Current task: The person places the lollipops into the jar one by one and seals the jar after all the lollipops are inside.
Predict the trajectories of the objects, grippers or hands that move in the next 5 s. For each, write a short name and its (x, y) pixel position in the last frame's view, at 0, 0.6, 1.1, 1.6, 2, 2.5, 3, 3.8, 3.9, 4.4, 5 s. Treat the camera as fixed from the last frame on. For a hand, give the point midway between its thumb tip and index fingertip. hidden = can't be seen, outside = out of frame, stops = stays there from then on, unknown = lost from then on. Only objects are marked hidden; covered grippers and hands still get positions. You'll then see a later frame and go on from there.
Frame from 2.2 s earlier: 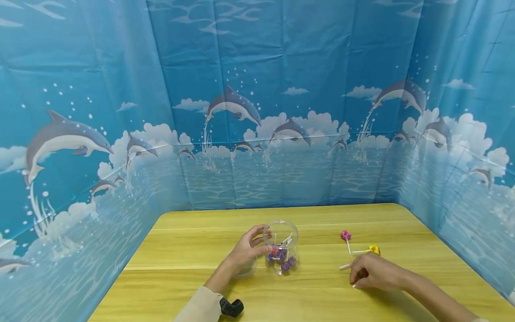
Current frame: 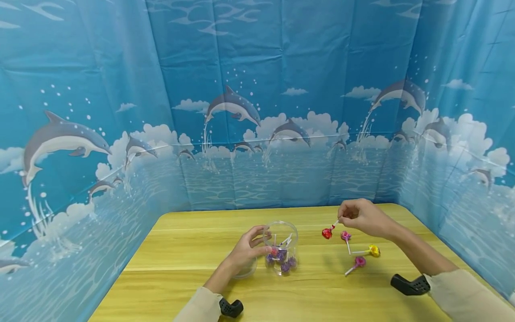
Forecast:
red lollipop: (328, 232) (311, 226) (290, 227) (289, 240) (291, 251) stops
right hand: (347, 221) (327, 215) (305, 214) (298, 227) (297, 230) (297, 230) (305, 226) (329, 228) (332, 228) (349, 236) (364, 252)

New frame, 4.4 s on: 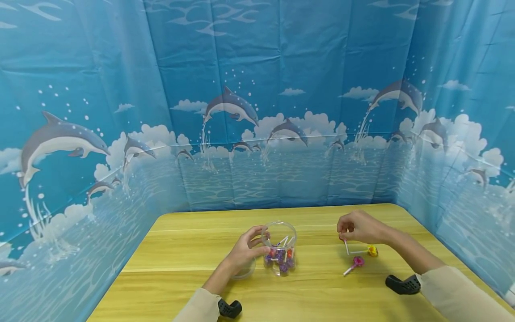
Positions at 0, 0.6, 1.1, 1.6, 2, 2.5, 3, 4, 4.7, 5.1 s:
yellow lollipop: (370, 251) hidden hidden (359, 244) (355, 239) (344, 232) (328, 222) (280, 232) (276, 261) (274, 265)
right hand: (347, 236) (361, 251) (362, 248) (370, 237) (368, 230) (361, 224) (347, 214) (298, 222) (286, 244) (281, 244)

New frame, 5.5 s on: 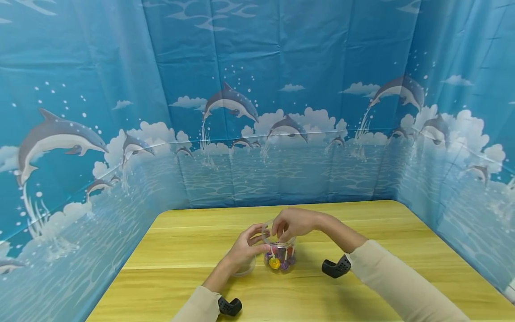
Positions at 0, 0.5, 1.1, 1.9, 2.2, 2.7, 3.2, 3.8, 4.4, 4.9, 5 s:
pink lollipop: (356, 262) (356, 262) (356, 262) (356, 262) (356, 262) hidden hidden (346, 255) (337, 244) (325, 229) (322, 225)
right hand: (284, 239) (293, 233) (313, 231) (341, 254) (347, 263) (349, 272) (351, 264) (355, 245) (351, 231) (346, 219) (344, 216)

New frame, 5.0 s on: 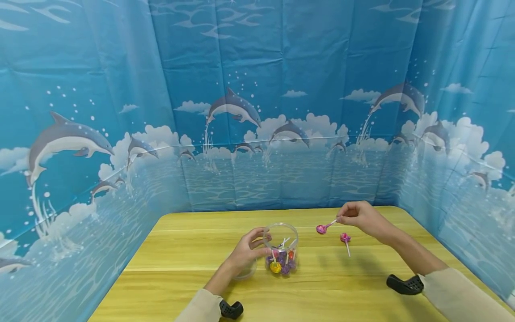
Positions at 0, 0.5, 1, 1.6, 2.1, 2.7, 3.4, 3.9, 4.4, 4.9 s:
pink lollipop: (323, 228) (306, 223) (289, 228) (274, 239) (271, 243) stops
right hand: (345, 220) (330, 214) (311, 219) (289, 230) (282, 235) (284, 232) (305, 222) (326, 224) (346, 239) (358, 254)

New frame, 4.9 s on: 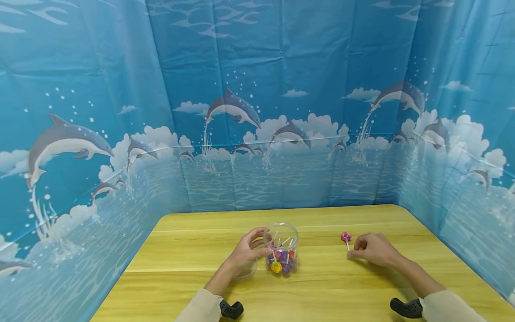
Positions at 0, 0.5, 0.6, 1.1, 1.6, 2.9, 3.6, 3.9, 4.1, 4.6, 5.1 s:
pink lollipop: (346, 238) (346, 237) (346, 237) (342, 235) (343, 232) (311, 214) (285, 227) (281, 233) (277, 239) (278, 243) (278, 243)
right hand: (359, 254) (363, 252) (364, 251) (365, 245) (366, 235) (335, 213) (306, 220) (298, 224) (293, 229) (285, 234) (288, 225)

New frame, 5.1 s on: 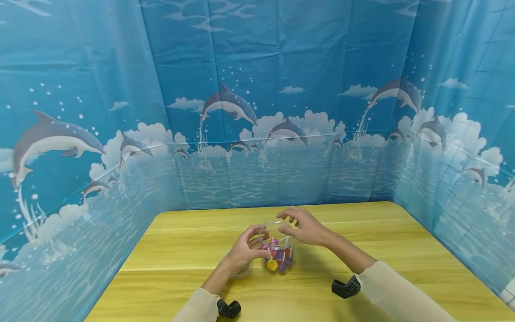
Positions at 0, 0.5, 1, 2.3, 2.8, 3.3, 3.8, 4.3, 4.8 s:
clear plastic jar lid: (241, 268) (241, 268) (241, 268) (237, 262) (240, 252) (243, 239) (243, 232) (266, 221) (271, 221)
left hand: (276, 237) (277, 237) (263, 234) (244, 259) (246, 249) (249, 237) (252, 225) (279, 215) (285, 217)
right hand: (284, 224) (287, 233) (285, 237) stops

